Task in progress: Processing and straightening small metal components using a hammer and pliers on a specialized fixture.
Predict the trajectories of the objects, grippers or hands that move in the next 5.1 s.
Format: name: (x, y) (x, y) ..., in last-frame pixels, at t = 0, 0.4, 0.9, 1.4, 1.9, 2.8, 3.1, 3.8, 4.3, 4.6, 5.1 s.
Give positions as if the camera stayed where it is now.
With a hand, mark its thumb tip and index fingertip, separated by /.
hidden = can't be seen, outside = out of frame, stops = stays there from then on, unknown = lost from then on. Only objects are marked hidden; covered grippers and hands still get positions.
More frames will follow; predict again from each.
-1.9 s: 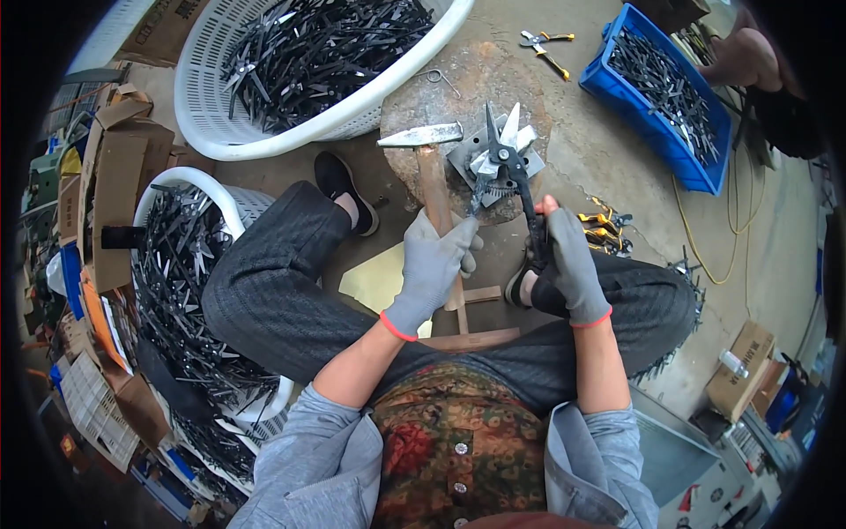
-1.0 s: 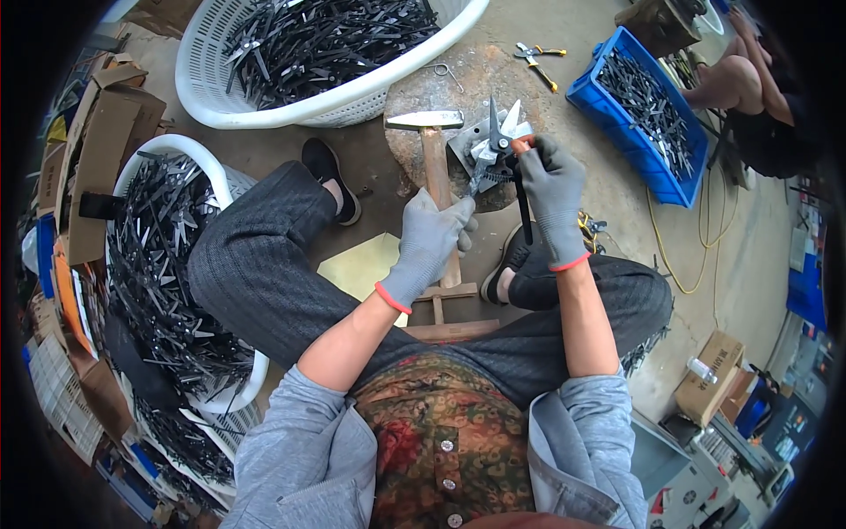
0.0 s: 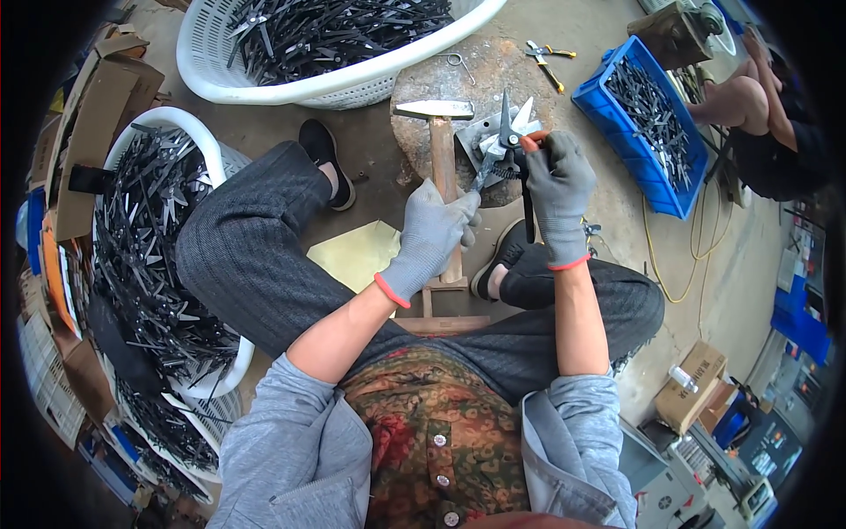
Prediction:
wooden-handled hammer: (443, 161) (445, 162) (445, 163) (444, 163) (445, 162) (438, 157) (439, 159) (441, 160) (453, 113) (479, 122) (499, 99)
black metal shears: (508, 145) (508, 143) (507, 143) (508, 143) (507, 143) (505, 142) (505, 143) (504, 143) (493, 140) (487, 138) (485, 135)
small metal punch: (526, 139) (538, 140) (541, 133) (540, 132) (540, 130) (534, 125) (533, 125) (529, 125) (518, 121) (507, 118) (500, 115)
left hand: (476, 194)/(461, 197) (477, 198)/(463, 200) (478, 196)/(465, 200) (479, 196)/(465, 201) (477, 195)/(466, 201) (472, 184)/(459, 192) (472, 186)/(462, 195) (473, 185)/(464, 193) (442, 166)/(420, 146) (456, 152)/(436, 130) (475, 143)/(442, 126)
right hand: (524, 141)/(534, 142) (528, 137)/(529, 138) (528, 129)/(520, 134) (527, 128)/(522, 130) (527, 126)/(521, 131) (522, 123)/(516, 129) (520, 125)/(517, 129) (515, 126)/(517, 134) (502, 122)/(509, 130) (492, 120)/(500, 124) (493, 118)/(501, 126)

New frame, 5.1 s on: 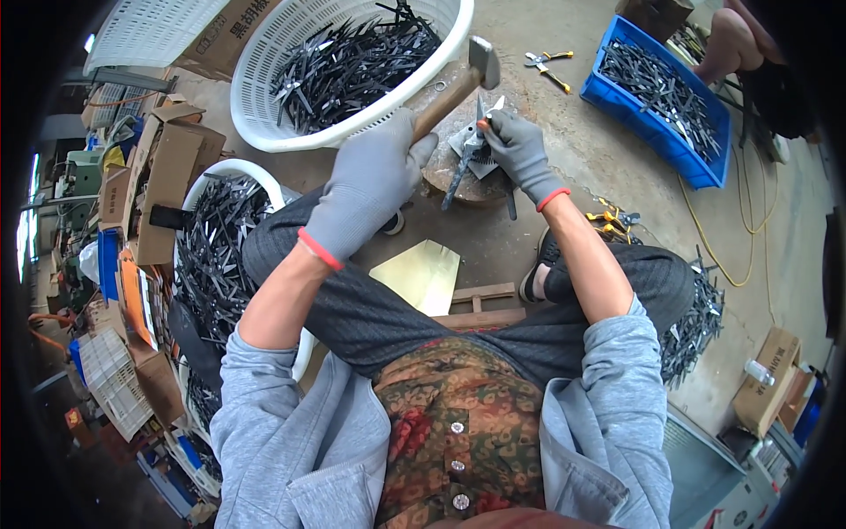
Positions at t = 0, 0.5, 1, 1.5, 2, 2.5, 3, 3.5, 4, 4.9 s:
wooden-handled hammer: (444, 103) (427, 60) (451, 117) (444, 115) (425, 144) (445, 143) (445, 145) (444, 145) (442, 146) (461, 88)
black metal shears: (478, 140) (479, 137) (478, 138) (477, 136) (481, 136) (498, 138) (497, 137) (494, 138) (494, 140) (484, 143)
small metal punch: (486, 120) (488, 120) (491, 119) (493, 118) (495, 117) (548, 105) (522, 113) (517, 114) (513, 114) (489, 120)
left hand: (434, 139)/(411, 135) (414, 123)/(394, 118) (436, 158)/(416, 149) (439, 146)/(413, 142) (451, 164)/(446, 169) (471, 166)/(460, 172) (472, 168)/(462, 172) (474, 167)/(464, 171) (472, 167)/(464, 172) (448, 151)/(425, 141)
right hand: (480, 125)/(491, 130) (481, 125)/(492, 131) (478, 124)/(491, 129) (478, 123)/(488, 125) (489, 122)/(490, 127) (533, 105)/(524, 109) (511, 109)/(505, 130) (502, 116)/(500, 133) (498, 115)/(501, 130) (474, 120)/(487, 131)

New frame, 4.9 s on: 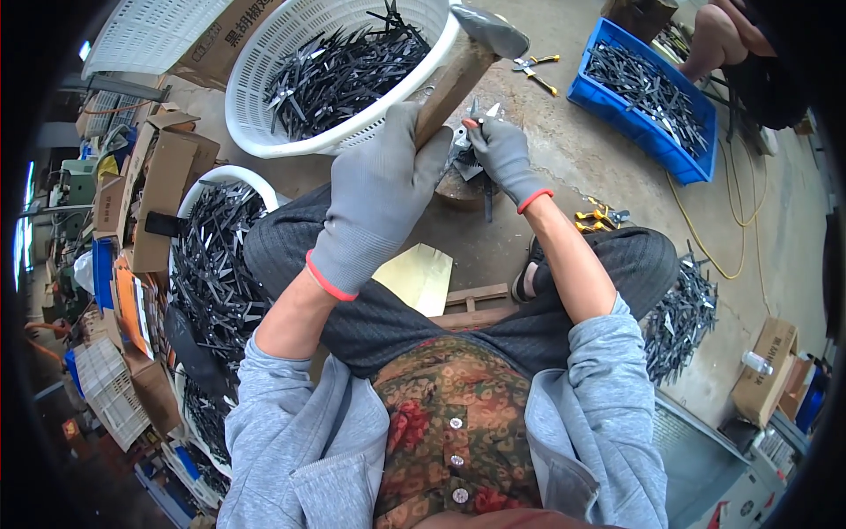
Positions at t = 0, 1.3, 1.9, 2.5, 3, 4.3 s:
wooden-handled hammer: (449, 90) (443, 130) (407, 61) (401, 93) (444, 129) (450, 143)
small metal punch: (477, 123) hidden (474, 119) (477, 115) (533, 117) (507, 121)
left hand: (438, 150)/(416, 141) (433, 164)/(417, 157) (411, 124)/(390, 118) (421, 108)/(416, 120) (468, 157)/(459, 157) (469, 165)/(463, 171)
right hand: (463, 123)/(476, 134) (462, 124)/(474, 129) (458, 122)/(467, 124) (463, 115)/(474, 128) (528, 113)/(523, 116) (491, 120)/(493, 133)

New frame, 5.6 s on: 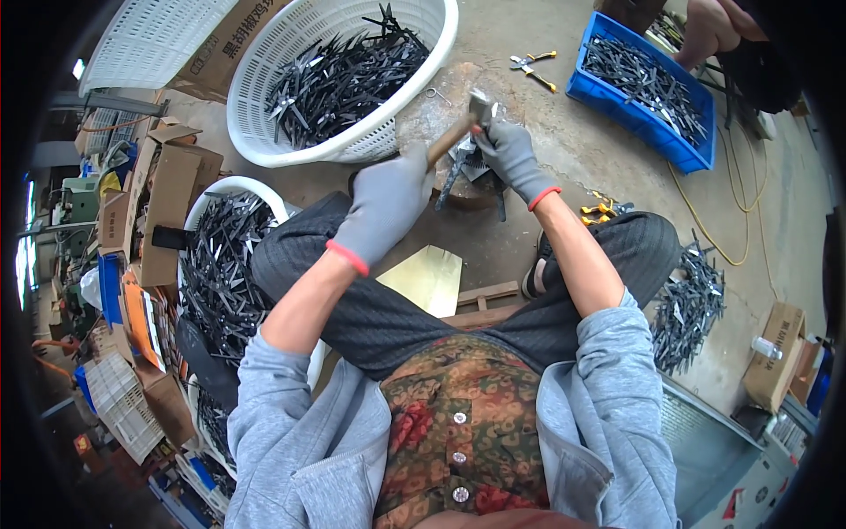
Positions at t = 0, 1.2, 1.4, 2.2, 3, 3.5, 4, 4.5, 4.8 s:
wooden-handled hammer: (448, 138) (445, 130) (415, 91) (417, 147) (417, 147) (417, 147) (430, 130) (445, 130) (453, 98)
black metal shears: (472, 151) (469, 147) (469, 146) (484, 140) (491, 139) (486, 141) (479, 138) (468, 141) (468, 141)
small metal punch: hidden hidden (476, 125) (504, 112) (512, 115) (501, 117) (491, 121) (483, 123) (479, 123)
left hand: (433, 172)/(418, 160) (434, 157)/(416, 149) (411, 129)/(392, 125) (470, 150)/(467, 164) (469, 157)/(471, 175) (472, 158)/(472, 174) (432, 157)/(415, 144) (433, 165)/(420, 145) (424, 151)/(414, 135)
right hand: (469, 129)/(482, 136) (466, 126)/(477, 129) (467, 128)/(477, 134) (491, 111)/(481, 120) (501, 117)/(492, 127) (491, 120)/(492, 129) (486, 126)/(486, 128) (471, 129)/(476, 131) (468, 128)/(474, 133)

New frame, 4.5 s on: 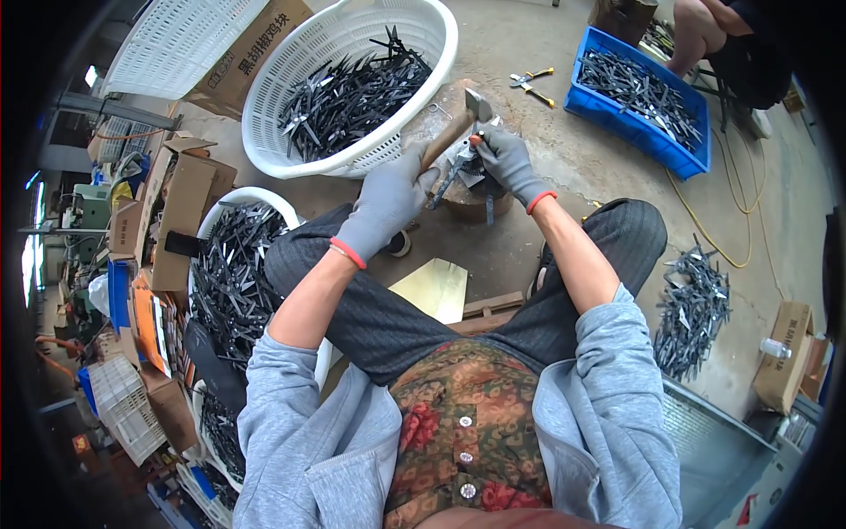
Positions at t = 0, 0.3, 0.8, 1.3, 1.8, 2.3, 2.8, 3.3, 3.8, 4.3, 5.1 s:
wooden-handled hammer: (447, 138) (452, 104) (421, 104) (437, 137) (442, 118) (411, 131) (423, 144) (414, 154) stops
black metal shears: (471, 152) (470, 152) (471, 152) (468, 154) (468, 156) (473, 151) (479, 147) (482, 157) (494, 180) (466, 254) (472, 254)
small metal punch: (484, 135) (479, 135) (480, 137) (481, 133) (482, 129) (483, 125) (497, 119) (533, 147) hidden hidden hidden
left hand: (438, 171)/(425, 154) (428, 153)/(419, 140) (430, 151)/(417, 149) (442, 160)/(420, 150) (425, 151)/(412, 146) (413, 158)/(401, 158) (432, 150)/(421, 156) (474, 173)/(474, 180) (495, 196)/(491, 193) (443, 250)/(451, 247) (453, 262)/(454, 261)
right hand: (473, 141)/(478, 143) (470, 140)/(476, 144) (470, 141)/(477, 144) (469, 138)/(477, 142) (466, 142)/(478, 145) (474, 129)/(475, 141) (488, 119)/(482, 134) (530, 142)/(516, 148) (508, 182)/(498, 173) (583, 218)/(584, 201) (531, 246)/(527, 237)

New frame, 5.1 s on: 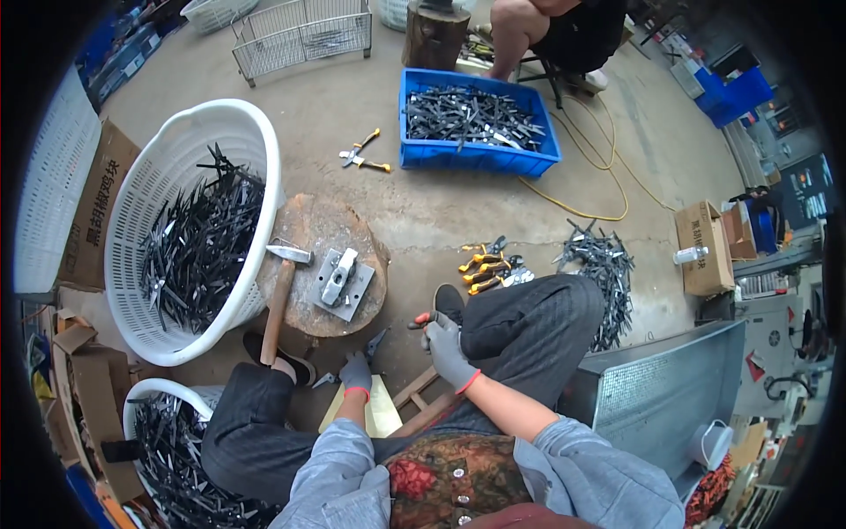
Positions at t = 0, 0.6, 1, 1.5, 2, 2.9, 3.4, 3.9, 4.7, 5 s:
black metal shears: (373, 345) (418, 306) (446, 301) (455, 282) (413, 303) (524, 320) hidden hidden hidden hidden
left hand: (360, 362)/(359, 360) (415, 327)/(413, 321) (452, 321)/(447, 313) (390, 316)/(418, 299) (402, 331)/(408, 299) (382, 375)/(400, 350) (379, 362)/(387, 345) (358, 366)/(358, 353) (351, 360)/(350, 348) (290, 375)/(289, 358)
right hand: (425, 326)/(418, 320) (426, 345)/(421, 350) (463, 279)/(438, 273) (454, 285)/(439, 284) (425, 307)/(415, 308) (529, 310)/(519, 316) (606, 292)/(593, 294) (555, 307)/(546, 299) (547, 305)/(541, 297) (542, 248)/(535, 243)

